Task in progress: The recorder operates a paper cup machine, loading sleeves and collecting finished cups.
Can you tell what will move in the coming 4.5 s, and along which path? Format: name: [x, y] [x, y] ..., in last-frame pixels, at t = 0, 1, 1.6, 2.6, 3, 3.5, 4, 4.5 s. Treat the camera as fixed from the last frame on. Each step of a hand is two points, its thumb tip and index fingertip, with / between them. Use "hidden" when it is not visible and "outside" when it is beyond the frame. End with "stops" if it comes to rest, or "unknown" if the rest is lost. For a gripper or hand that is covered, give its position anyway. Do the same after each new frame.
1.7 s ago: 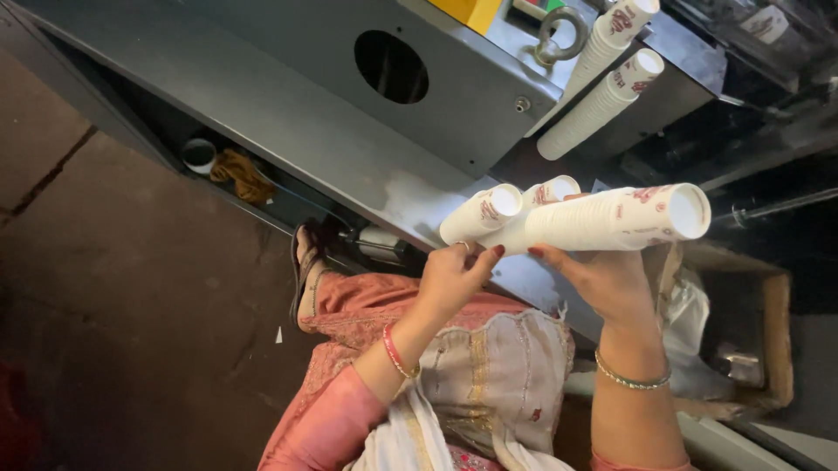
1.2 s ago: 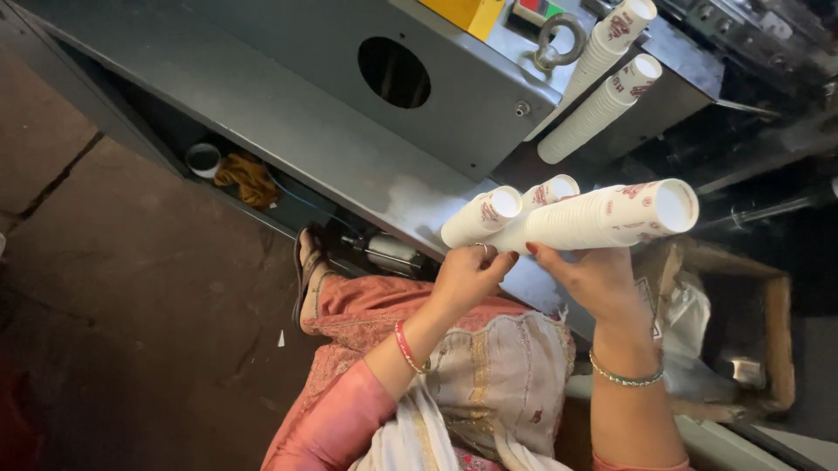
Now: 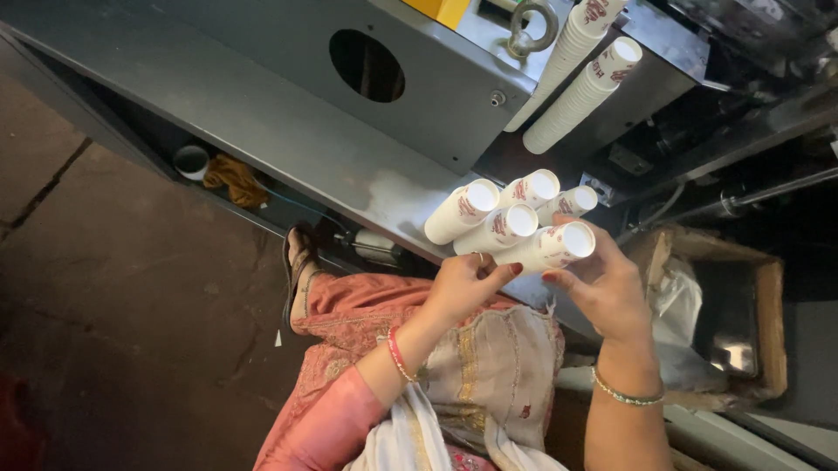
stack of white paper cups: [498, 229] [514, 202] [540, 183] stops
stack of white paper cups: [545, 249] [552, 249] [510, 234] [500, 230] [496, 197] stops
short stack of white paper cups: [570, 204] [570, 204] [570, 204] [570, 204] [546, 231] [523, 247] [522, 246] hidden
stack of white paper cups: [581, 97] [581, 97] [581, 97] [581, 97] [581, 97] [581, 97] [662, 102] [591, 241]
left hand: [517, 270]/[496, 285] [483, 249]/[482, 250] [485, 254]/[471, 271] [493, 269]/[471, 272] [512, 260]/[494, 255] [522, 270]/[517, 236] [517, 269]/[510, 233] [509, 272]/[507, 246]
right hand: [538, 274]/[553, 230] [550, 265]/[571, 223] [507, 255]/[524, 215] [620, 202]/[654, 176] [542, 240]/[560, 218] [595, 151]/[614, 126] [580, 156]/[618, 126] [538, 272]/[551, 223]

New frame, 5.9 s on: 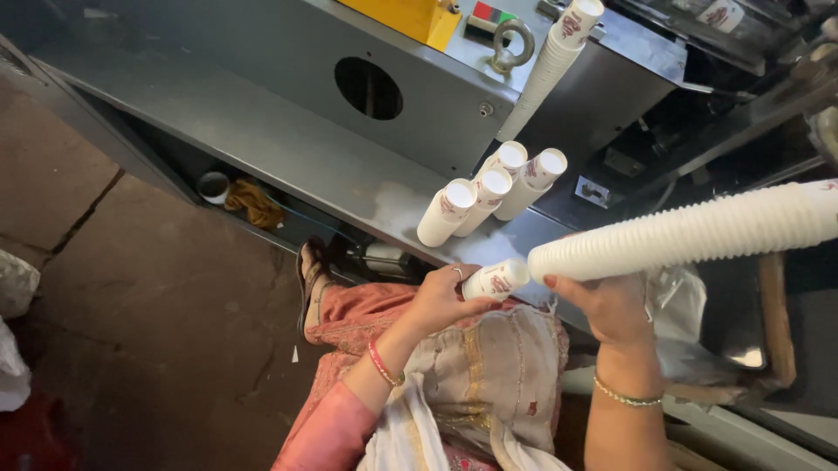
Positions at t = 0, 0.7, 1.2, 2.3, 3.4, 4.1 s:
short stack of white paper cups: [495, 280] [479, 275] [487, 279] [523, 289] hidden hidden
stack of white paper cups: [687, 232] [572, 228] [571, 217] [571, 217] [600, 213] [540, 209]
left hand: [496, 304]/[495, 277] [482, 299]/[476, 265] [481, 305]/[487, 273] [504, 325]/[504, 287] [555, 260]/[555, 224] [470, 257]/[454, 261]
right hand: [547, 280]/[556, 253] [509, 271]/[519, 249] [534, 285]/[548, 253] [575, 299]/[579, 284] [618, 242]/[682, 168] [505, 237]/[519, 196]

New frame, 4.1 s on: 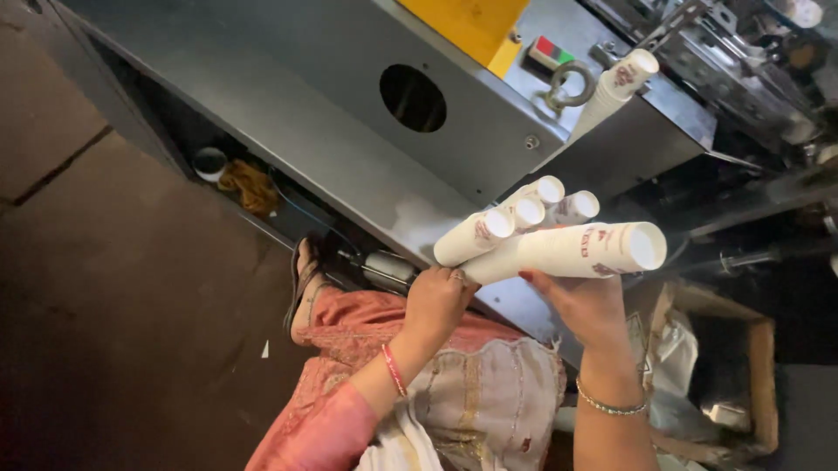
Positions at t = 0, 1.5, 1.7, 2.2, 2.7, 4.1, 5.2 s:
stack of white paper cups: [563, 253] [540, 234] stops
stack of white paper cups: hidden [528, 291] [531, 291] [537, 287] [574, 265] stops
left hand: [477, 283]/[461, 283] [482, 306]/[466, 313] [501, 305]/[477, 318] [514, 303]/[496, 316] [497, 302]/[465, 299] [459, 261]/[458, 232] [465, 299]/[453, 272]
right hand: [528, 272]/[549, 236] [495, 315]/[508, 298] [516, 317]/[531, 289] [539, 298]/[558, 273] [567, 321]/[593, 308] outside [705, 333]/[711, 295]

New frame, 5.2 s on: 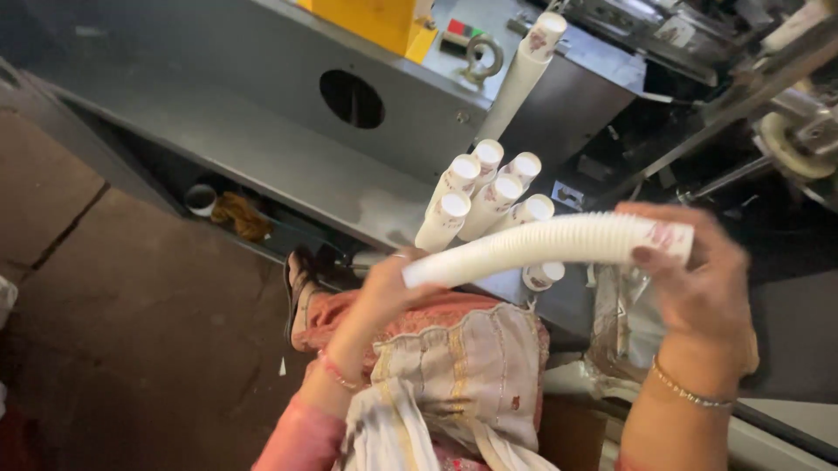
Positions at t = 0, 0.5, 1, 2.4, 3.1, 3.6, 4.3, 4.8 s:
stack of white paper cups: [550, 239] [522, 246] [512, 216] [509, 213] [498, 235] [465, 239] [475, 235] [475, 235]
stack of white paper cups: hidden hidden hidden hidden hidden [597, 263] [511, 274] [521, 264]
left hand: [438, 277]/[426, 256] [474, 288]/[455, 261] [463, 265]/[453, 273] [473, 263]/[468, 281] [476, 269]/[463, 291] [478, 276]/[465, 298] [444, 286]/[444, 285] [495, 283]/[485, 302]
right hand: [629, 255]/[633, 222] [499, 279]/[509, 238] [497, 249]/[513, 222] [491, 243]/[516, 215] [488, 255]/[514, 219] [525, 251]/[547, 224] [488, 297]/[496, 282] [520, 282]/[530, 255]

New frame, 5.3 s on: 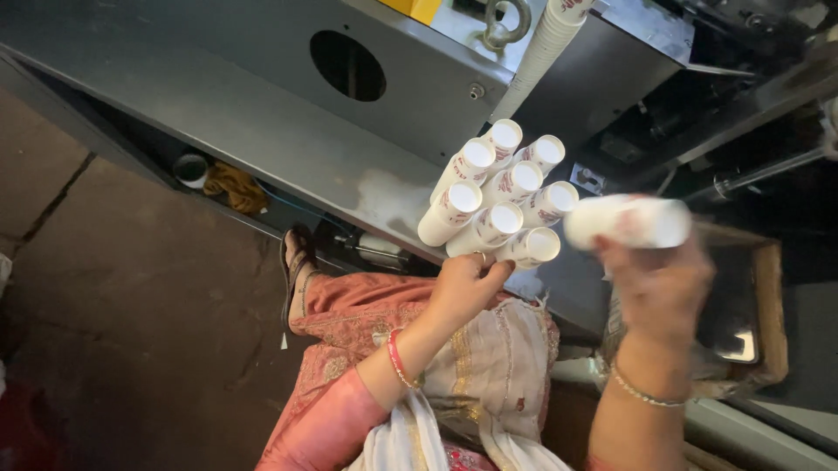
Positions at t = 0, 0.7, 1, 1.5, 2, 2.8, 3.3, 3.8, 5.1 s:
stack of white paper cups: [526, 250] [519, 251] [508, 270] [543, 283] [541, 292] [542, 297] [556, 298] [563, 303] [601, 316]
left hand: [510, 264]/[502, 285] [491, 279]/[483, 265] [512, 299]/[495, 266] [523, 321]/[493, 294] [523, 326]/[498, 276] [514, 331]/[504, 273] [513, 335]/[504, 276] [512, 336]/[509, 285] [513, 334]/[511, 286]
right hand: [597, 237]/[627, 210] [520, 279]/[531, 256] [487, 317]/[495, 290] [557, 301]/[555, 262] [550, 312]/[551, 269] [546, 319]/[555, 274] [544, 322]/[557, 275] [555, 328]/[573, 277] [576, 340]/[605, 289]

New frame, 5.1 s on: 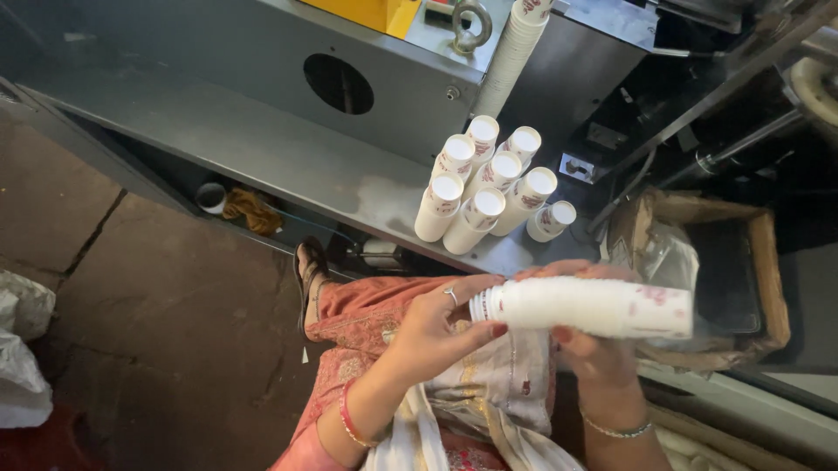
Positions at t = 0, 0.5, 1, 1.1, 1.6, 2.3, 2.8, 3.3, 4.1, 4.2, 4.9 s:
stack of white paper cups: [439, 208] [439, 208] [439, 208] [439, 208] [439, 208] [449, 217] [450, 213] [450, 220] [456, 219] [454, 218] [455, 211]
stack of white paper cups: [580, 306] [616, 298] [586, 309] [585, 309] [567, 295] [462, 284] [451, 301] [490, 252] [494, 236] [493, 236] [492, 229]
left hand: [498, 330]/[496, 283] [507, 338]/[496, 279] [515, 346]/[498, 284] [514, 344]/[498, 282] [494, 309]/[491, 270] [446, 251]/[440, 221] [444, 247]/[436, 216] [442, 253]/[439, 218] [444, 253]/[440, 217] [442, 251]/[438, 216] [431, 248]/[426, 224]
right hand: [554, 330]/[581, 278] [593, 324]/[616, 272] [549, 341]/[574, 277] [545, 338]/[573, 277] [521, 312]/[549, 264] [456, 304]/[458, 264] [450, 324]/[446, 279] [476, 272]/[484, 232] [481, 260]/[484, 236] [481, 261]/[484, 238] [575, 245]/[583, 224]

